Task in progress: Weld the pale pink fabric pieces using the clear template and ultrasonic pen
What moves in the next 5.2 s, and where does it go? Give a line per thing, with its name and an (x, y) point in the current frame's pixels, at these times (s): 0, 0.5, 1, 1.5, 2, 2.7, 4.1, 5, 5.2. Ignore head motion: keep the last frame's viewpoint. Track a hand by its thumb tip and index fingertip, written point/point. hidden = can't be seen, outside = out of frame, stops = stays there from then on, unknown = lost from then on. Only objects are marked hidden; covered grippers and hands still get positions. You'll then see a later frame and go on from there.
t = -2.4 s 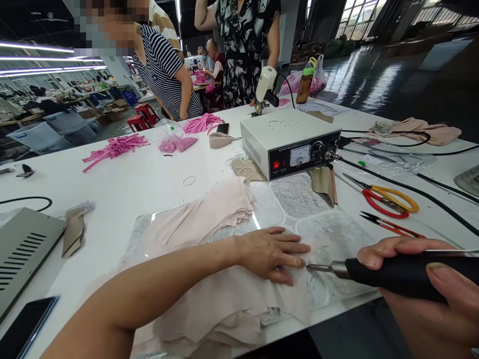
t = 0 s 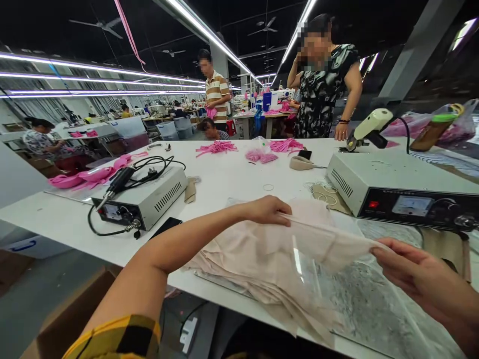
pale pink fabric piece: (326, 239) (260, 256) (254, 257) stops
pale pink fabric piece: hidden hidden (299, 213) (298, 213) (295, 210) (281, 215) (294, 212) (325, 223) (336, 266)
left hand: (290, 223)/(286, 222) (221, 256)/(223, 255) (290, 215)/(286, 208) (278, 202)/(280, 206) (279, 193)/(282, 196) (257, 212)/(258, 217) (280, 203)/(281, 202) (300, 211)/(299, 217) (299, 261)/(298, 266)
right hand: (377, 251)/(375, 247) (325, 294)/(305, 282) (319, 210)/(314, 207) (311, 199)/(314, 200) (316, 202)/(310, 194) (310, 227)/(304, 227) (307, 200)/(301, 200) (369, 231)/(356, 228) (411, 317)/(388, 303)

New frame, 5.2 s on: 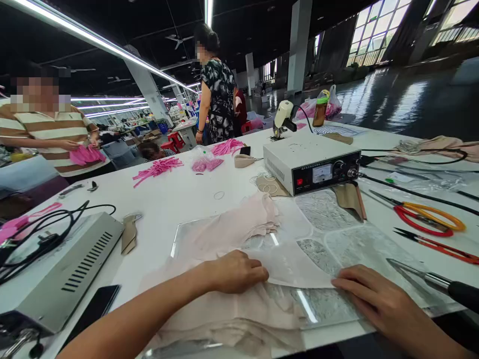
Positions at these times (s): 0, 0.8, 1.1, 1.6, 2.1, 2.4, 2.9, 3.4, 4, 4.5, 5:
pale pink fabric piece: (288, 266) (317, 271) (317, 276) stops
left hand: (259, 278)/(260, 282) (315, 267)/(316, 268) (321, 259)/(323, 256) (321, 255)/(321, 255) (324, 252)/(322, 251) (321, 247)/(320, 252) (319, 247)/(321, 252) (319, 252)/(329, 255) (315, 250)/(323, 250) (318, 252)/(325, 259) (315, 252)/(317, 254)
right hand: (350, 285)/(333, 282) (359, 269)/(350, 272) (354, 267)/(347, 275) (338, 261)/(339, 275) (335, 259)/(350, 273) (332, 257)/(342, 268) (323, 249)/(333, 263) (320, 253)/(328, 262) (324, 253)/(337, 265) (322, 252)/(332, 265) (328, 254)/(338, 262)

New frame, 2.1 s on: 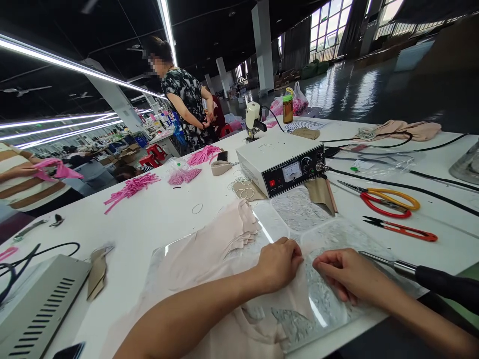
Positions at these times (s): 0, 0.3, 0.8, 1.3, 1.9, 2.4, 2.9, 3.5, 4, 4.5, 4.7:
left hand: (300, 259)/(300, 257) (296, 254)/(297, 258) (294, 255)/(298, 259) (294, 261)/(305, 261) (291, 258)/(300, 256) (294, 260)/(302, 266) (291, 261)/(294, 262) (288, 261)/(291, 261) (292, 262)/(297, 264) (296, 271)/(306, 266) (299, 274)/(311, 267)
right hand: (310, 266)/(325, 279) (307, 264)/(318, 274) (298, 256)/(309, 270) (296, 261)/(304, 270) (300, 260)/(313, 271) (298, 260)/(309, 272) (304, 261)/(314, 268) (311, 262)/(319, 271) (315, 262)/(323, 269) (328, 246)/(316, 243) (333, 256)/(312, 248)

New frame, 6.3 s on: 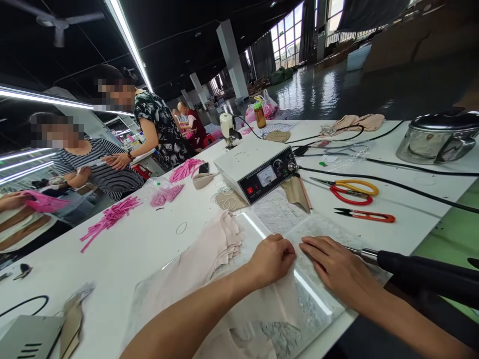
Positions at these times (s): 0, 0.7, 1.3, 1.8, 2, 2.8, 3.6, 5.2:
left hand: (292, 257)/(295, 258) (289, 253)/(293, 259) (287, 256)/(292, 262) (286, 257)/(289, 263) (283, 256)/(286, 261) (289, 277)/(299, 262) (299, 296)/(298, 265) (299, 304)/(307, 260)
right hand: (316, 254)/(298, 246) (309, 261)/(301, 263) (290, 259)/(296, 266) (292, 264)/(295, 270) (294, 265)/(299, 271) (315, 248)/(299, 242) (317, 249)/(303, 241) unknown

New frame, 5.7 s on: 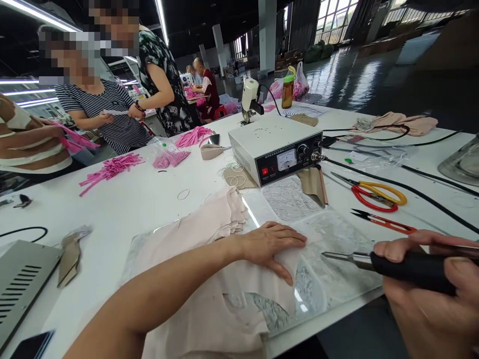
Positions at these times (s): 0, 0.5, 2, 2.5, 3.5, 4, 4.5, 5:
black ultrasonic welding pen: hidden (393, 249) (384, 253) (379, 257) (388, 255) (390, 253) (389, 266) (385, 264)
left hand: (299, 289)/(311, 250) (297, 288)/(311, 250) (294, 287)/(309, 250) (294, 287)/(309, 251) (295, 288)/(309, 249) (291, 289)/(293, 274) (290, 288)/(295, 275) (290, 288)/(297, 275)

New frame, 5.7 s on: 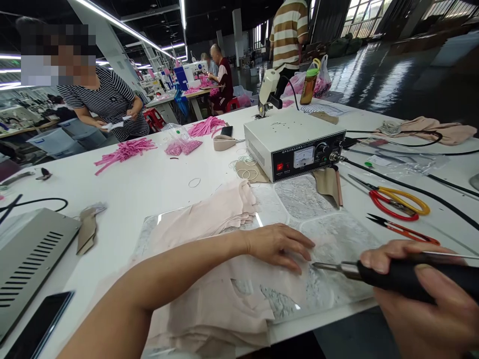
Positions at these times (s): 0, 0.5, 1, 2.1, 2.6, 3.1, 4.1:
pale pink fabric piece: (277, 276) (288, 270) (270, 269) (183, 293) stops
pale pink fabric piece: (210, 214) (210, 214) (210, 214) (223, 210) (221, 211) (219, 213) (224, 211)
left hand: (301, 275)/(307, 264) (297, 259)/(290, 255) (276, 271)/(275, 259) (198, 212)/(200, 213) (195, 209)/(201, 210) (200, 213)/(202, 210) (198, 210)/(199, 204)

